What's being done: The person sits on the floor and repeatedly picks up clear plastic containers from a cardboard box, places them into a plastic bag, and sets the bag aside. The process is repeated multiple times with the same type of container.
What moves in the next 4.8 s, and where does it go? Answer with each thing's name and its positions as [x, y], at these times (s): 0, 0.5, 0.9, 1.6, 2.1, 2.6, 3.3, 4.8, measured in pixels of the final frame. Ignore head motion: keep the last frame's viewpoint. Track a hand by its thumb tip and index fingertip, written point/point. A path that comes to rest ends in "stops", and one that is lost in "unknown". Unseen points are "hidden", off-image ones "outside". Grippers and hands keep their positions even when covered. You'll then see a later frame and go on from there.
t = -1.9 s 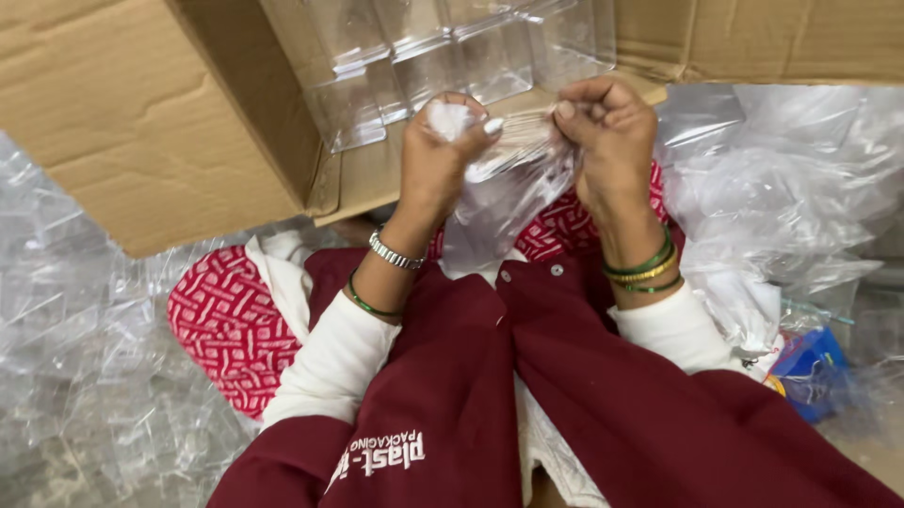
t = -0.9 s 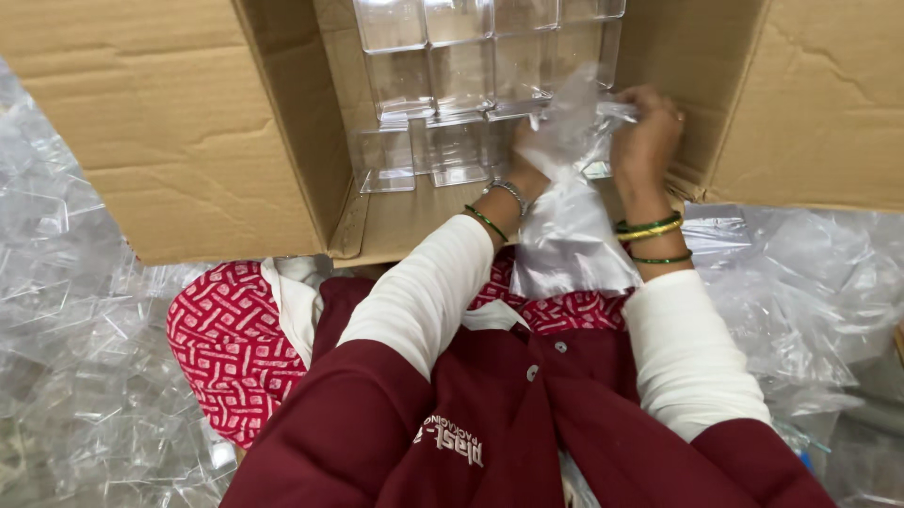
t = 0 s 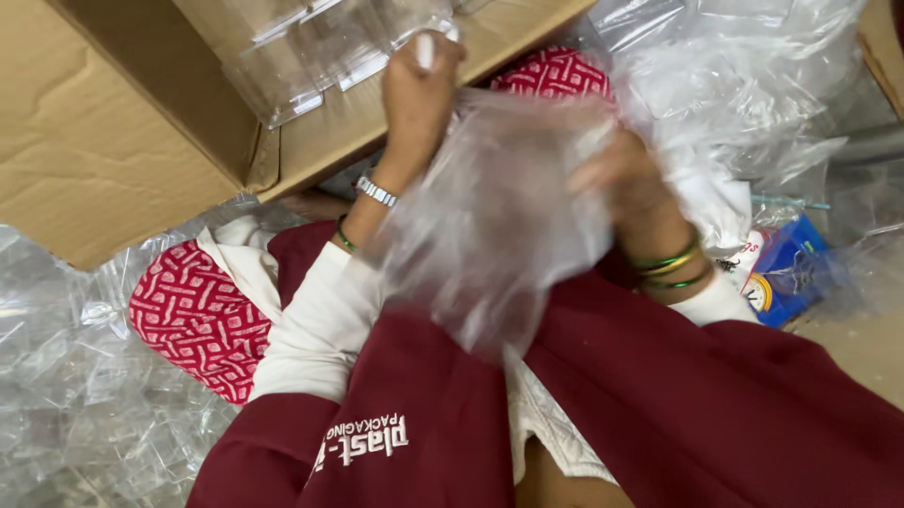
bunch of clear plastic bags: [446, 137] [440, 134] [416, 135] [414, 131] [381, 113] [358, 118] [360, 141] [374, 132]
clear plastic bag: [501, 219] [715, 57] [715, 57] hidden hidden hidden hidden hidden
clear plastic bag: hidden hidden hidden [387, 23] [357, 32] [291, 30] [306, 62] outside
left hand: [449, 43]/[457, 56] [432, 17]/[450, 18] [391, 42]/[380, 11] [401, 47]/[397, 37] [371, 42]/[368, 30] [333, 15]/[355, 39] [370, 71]/[365, 43] outside
right hand: [603, 182]/[581, 135] outside [437, 23]/[427, 11] [417, 55]/[421, 12] [416, 15]/outside [379, 19]/[384, 33] [379, 5]/[390, 14] outside

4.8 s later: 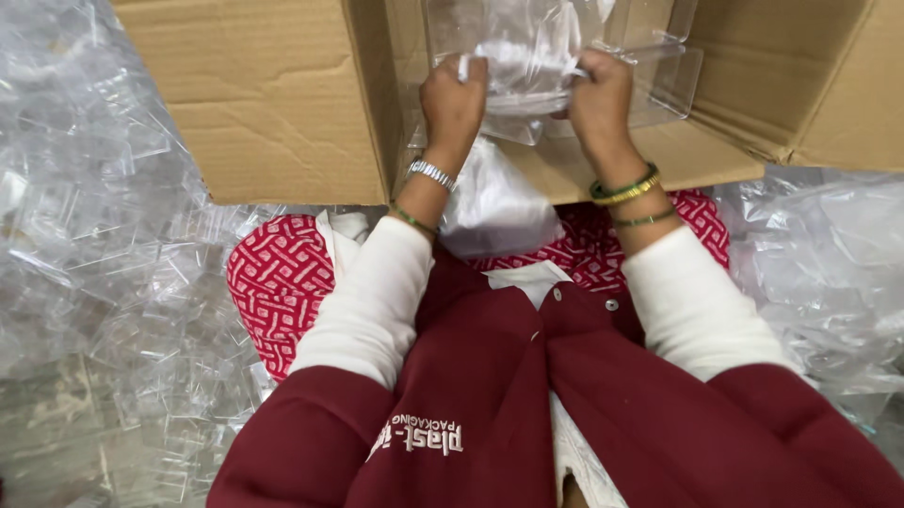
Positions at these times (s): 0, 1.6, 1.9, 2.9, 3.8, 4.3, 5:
bunch of clear plastic bags: [492, 198] [538, 233] [528, 225] [468, 221] [484, 198] [494, 232] [564, 308]
clear plastic bag: [525, 56] hidden [819, 293] hidden hidden hidden hidden
clear plastic bag: hidden hidden hidden [481, 179] [474, 124] [501, 129] [666, 291]
left hand: [482, 54]/[472, 57] [553, 172]/[558, 118] [532, 170]/[523, 122] [464, 135]/[467, 145] [422, 85]/[409, 80] [462, 40]/[453, 38] [680, 226]/[685, 216]

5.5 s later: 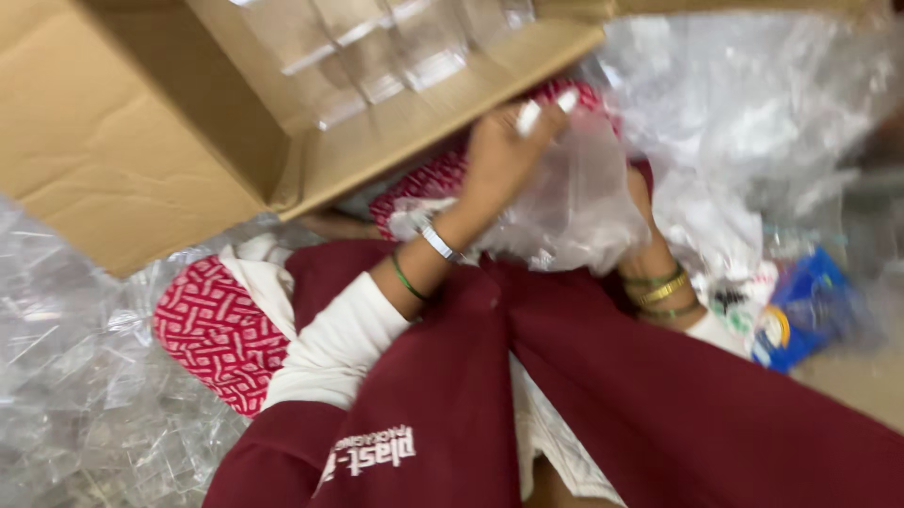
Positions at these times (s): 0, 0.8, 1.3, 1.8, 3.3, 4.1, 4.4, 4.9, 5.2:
bunch of clear plastic bags: [501, 219] [471, 179] [452, 147] [426, 167] [447, 155] [449, 236] [454, 163] [435, 160] [423, 167]
clear plastic bag: [576, 198] [649, 141] [689, 115] hidden hidden hidden hidden hidden hidden
clear plastic bag: hidden hidden hidden [394, 95] [438, 34] [529, 210] [655, 124] [664, 123] [664, 123]
left hand: [564, 114]/[559, 128] [499, 91]/[487, 59] [465, 87]/[460, 42] [391, 98]/[379, 86] [393, 27]/[387, 43] [470, 90]/[463, 85] [444, 77]/[438, 49] [424, 88]/[409, 50] [426, 89]/[412, 86]
right hand: [578, 157]/[576, 128] [662, 160]/[692, 129] [505, 134]/[516, 107] [440, 83]/[438, 76] [447, 9]/outside [556, 147]/[539, 123] [674, 118]/[681, 89] [445, 94]/[449, 81] [452, 56]/[457, 43]

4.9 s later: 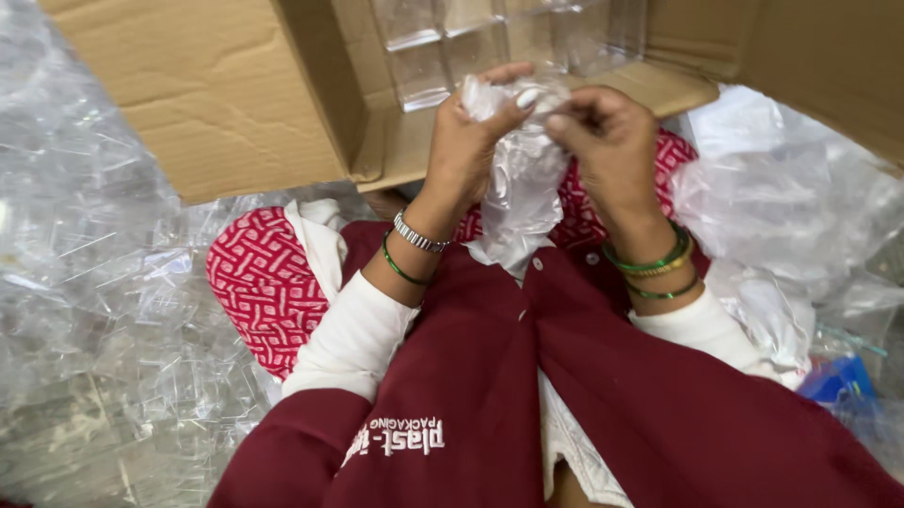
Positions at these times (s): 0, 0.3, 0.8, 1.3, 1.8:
bunch of clear plastic bags: [517, 176] [500, 179] [509, 173] [543, 160] [517, 185]
clear plastic bag: hidden [543, 137] [567, 132] [604, 32] [623, 90]
left hand: [529, 106]/[525, 67] [526, 107]/[513, 100] [545, 60]/[549, 88] [569, 29]/[554, 42] [562, 51]/[563, 63]
right hand: [550, 119]/[556, 108] [564, 84]/[572, 72] [653, 50]/[632, 70] outside [656, 76]/[662, 91]

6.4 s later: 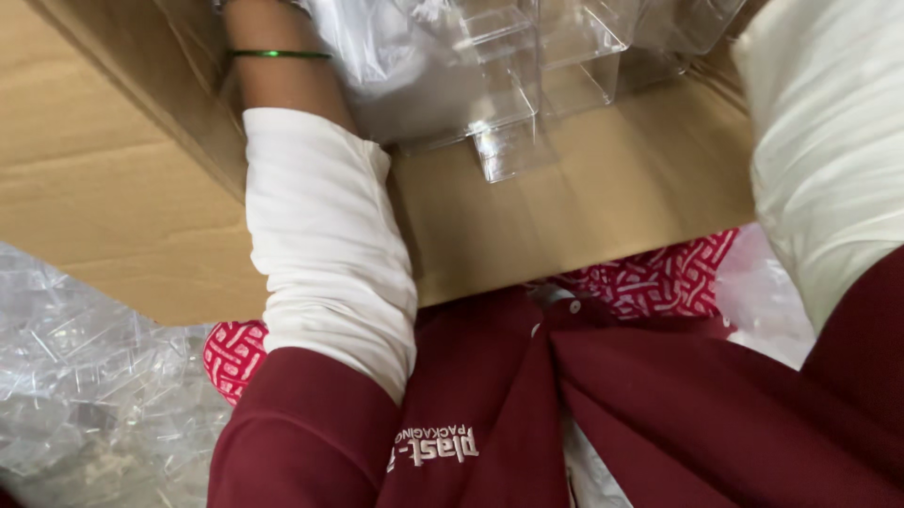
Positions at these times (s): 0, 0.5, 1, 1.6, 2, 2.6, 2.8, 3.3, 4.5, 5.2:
bunch of clear plastic bags: hidden [437, 194] [458, 205] [495, 289] [455, 334] [492, 200] [504, 255] [582, 363] [577, 345] [545, 313]
clear plastic bag: hidden hidden hidden [540, 311] [509, 370] [497, 56] [561, 133] [719, 344] [871, 350] [898, 335]

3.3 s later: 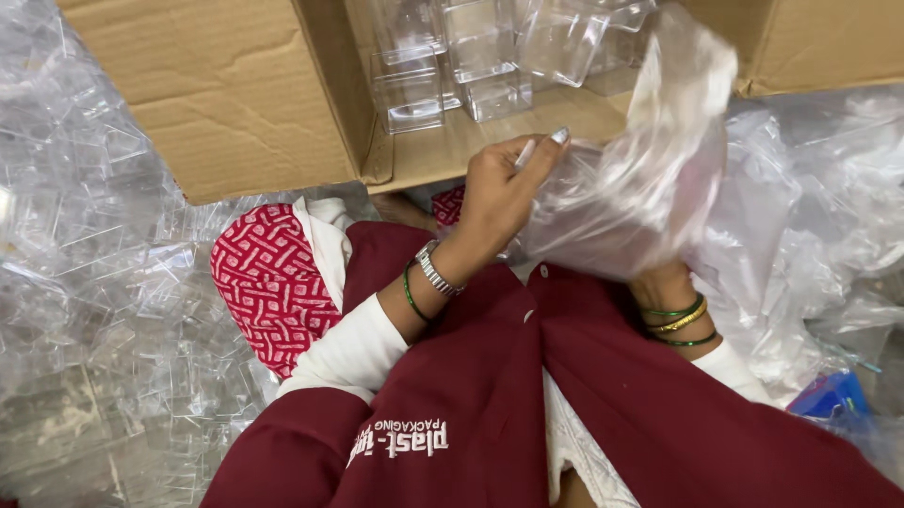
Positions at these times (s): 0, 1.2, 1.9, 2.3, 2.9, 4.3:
bunch of clear plastic bags: [544, 226] [537, 190] [515, 197] [528, 160] [463, 147] [480, 204]
clear plastic bag: [650, 169] [783, 188] [798, 166] hidden hidden hidden
clear plastic bag: hidden hidden [562, 173] [572, 99] [568, 68] [749, 186]
left hand: [557, 141]/[567, 153] [535, 114]/[564, 79] [520, 113]/[536, 130] [523, 17]/[501, 10] [507, 54]/[526, 67] [514, 129]/[508, 82]
right hand: [643, 173]/[629, 147] [762, 134]/[841, 123] [593, 117]/[580, 118] [635, 31]/[649, 1] [640, 40]/[637, 20] [805, 131]/[852, 135]

